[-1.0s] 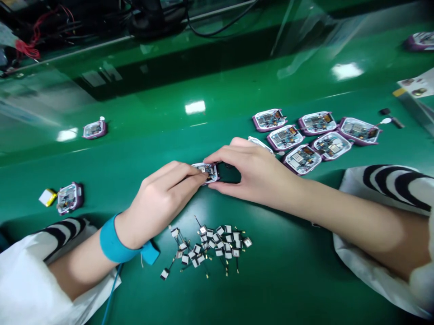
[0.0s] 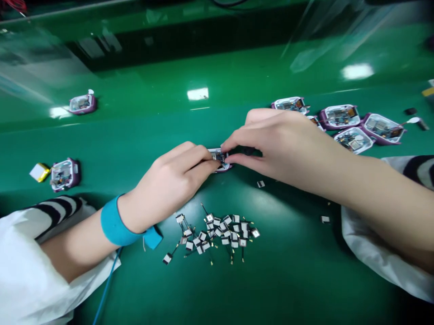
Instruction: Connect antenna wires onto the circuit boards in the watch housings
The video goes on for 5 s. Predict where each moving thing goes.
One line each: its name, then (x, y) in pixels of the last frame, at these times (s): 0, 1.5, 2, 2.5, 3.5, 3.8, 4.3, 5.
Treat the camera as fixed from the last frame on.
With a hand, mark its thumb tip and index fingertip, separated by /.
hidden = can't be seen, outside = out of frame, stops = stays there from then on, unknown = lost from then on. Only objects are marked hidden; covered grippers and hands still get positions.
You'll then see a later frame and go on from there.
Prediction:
black pressing stick: (245, 151) (244, 150) (274, 126) (246, 151) (256, 175) (257, 172) (254, 148) (246, 159)
left hand: (214, 172)/(221, 165) (214, 170)/(219, 168) (214, 170)/(216, 169) (210, 169)/(214, 168) (215, 172)/(218, 168) (215, 172)/(218, 169) (216, 172)/(216, 171) (217, 171)/(212, 173)
right hand: (229, 158)/(226, 153) (226, 173)/(220, 150) (264, 129)/(244, 137) (241, 157)/(234, 149) (245, 181)/(257, 176) (246, 180)/(258, 177) (244, 163)/(256, 152) (233, 166)/(241, 163)

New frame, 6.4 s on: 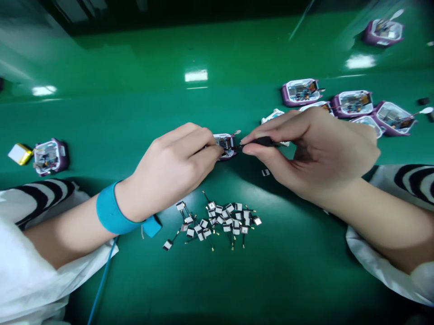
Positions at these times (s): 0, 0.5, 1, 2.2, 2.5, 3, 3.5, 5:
purple watch housing with circuit board: (222, 146) (222, 145) (221, 145) (212, 152) stops
black pressing stick: (259, 143) (249, 147) (252, 151) (277, 125) (289, 146) (322, 151) hidden (319, 118)
left hand: (220, 157)/(214, 160) (222, 157)/(214, 157) (214, 157)/(219, 154) (216, 151)/(226, 144) (220, 166)/(232, 158) (227, 185)/(245, 178) unknown
right hand: (245, 149)/(263, 152) (236, 153)/(253, 154) (237, 154)/(254, 161) (243, 140)/(251, 137) (244, 159)/(245, 161) (249, 171)/(267, 178) unknown

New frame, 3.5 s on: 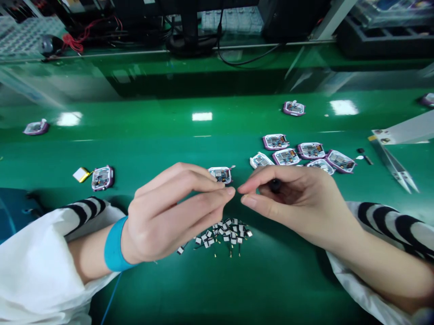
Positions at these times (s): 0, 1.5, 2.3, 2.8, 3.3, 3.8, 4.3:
black pressing stick: (274, 185) (272, 167) (246, 164) (238, 169) stops
left hand: (225, 206)/(233, 202) (218, 186)/(225, 184) (218, 180)/(223, 178) (220, 184)/(223, 184) (218, 184)/(223, 181) (220, 186)/(225, 183) (221, 186)/(226, 182)
right hand: (241, 200)/(241, 197) (242, 186)/(242, 174) (233, 168)/(226, 167) (227, 187)/(223, 171) stops

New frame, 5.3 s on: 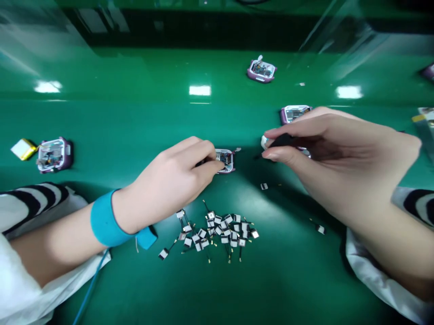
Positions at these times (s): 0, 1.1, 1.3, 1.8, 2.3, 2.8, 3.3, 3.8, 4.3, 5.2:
black pressing stick: (278, 144) (293, 139) (277, 141) (282, 139) (267, 158) (250, 163) (277, 145) (256, 160) (245, 168) (244, 161)
right hand: (264, 154)/(269, 143) (273, 146)/(257, 141) (261, 150)/(273, 133) (263, 147)/(289, 139) (257, 167)/(270, 162) (237, 171)/(251, 166) (268, 151)/(288, 150) (243, 168)/(260, 166) (235, 168)/(250, 175) (233, 161)/(251, 174)

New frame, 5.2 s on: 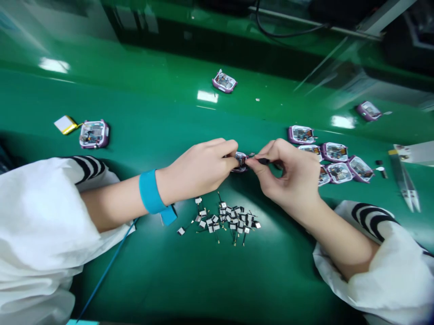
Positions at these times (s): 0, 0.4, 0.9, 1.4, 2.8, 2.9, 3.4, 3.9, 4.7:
purple watch housing with circuit board: (238, 162) (237, 163) (238, 163) (241, 167) (270, 147) (258, 141) (246, 154) (260, 148) (267, 142)
purple watch housing with circuit board: (301, 135) (301, 135) (301, 135) (301, 135) (301, 135) (301, 135) (299, 133) (298, 131) (242, 163)
black pressing stick: (261, 162) (261, 159) (281, 151) (292, 147) (281, 144) (287, 136) (320, 132) (294, 147) (262, 166)
left hand: (234, 166)/(228, 168) (235, 166)/(228, 168) (237, 166)/(235, 168) (242, 178)/(247, 154) (260, 171)/(257, 116) (251, 163)/(247, 117) (241, 166)/(247, 141) (254, 160)/(263, 136) (228, 208)/(227, 210)
right hand: (251, 161)/(266, 172) (247, 160)/(265, 170) (277, 145)/(293, 156) (278, 148)/(284, 150) (268, 144)/(253, 136) (271, 140)/(260, 130) (286, 141)/(281, 148) (314, 136)/(299, 123) (249, 176)/(240, 159)

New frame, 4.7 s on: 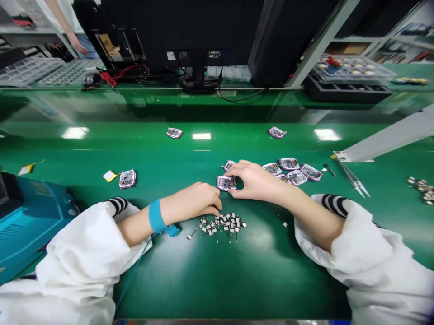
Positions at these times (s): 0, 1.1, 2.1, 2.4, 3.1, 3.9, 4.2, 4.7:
left hand: (221, 214)/(221, 217) (224, 182)/(228, 183) (223, 187)/(225, 188) (225, 188)/(225, 189) (225, 190)/(226, 189) (226, 191)/(225, 190) (228, 188)/(223, 190) (227, 187)/(222, 189)
right hand: (232, 190)/(224, 180) (230, 179)/(231, 182) (227, 194)/(221, 175) (226, 194)/(224, 181) (227, 195)/(226, 182) (227, 193)/(226, 183) stops

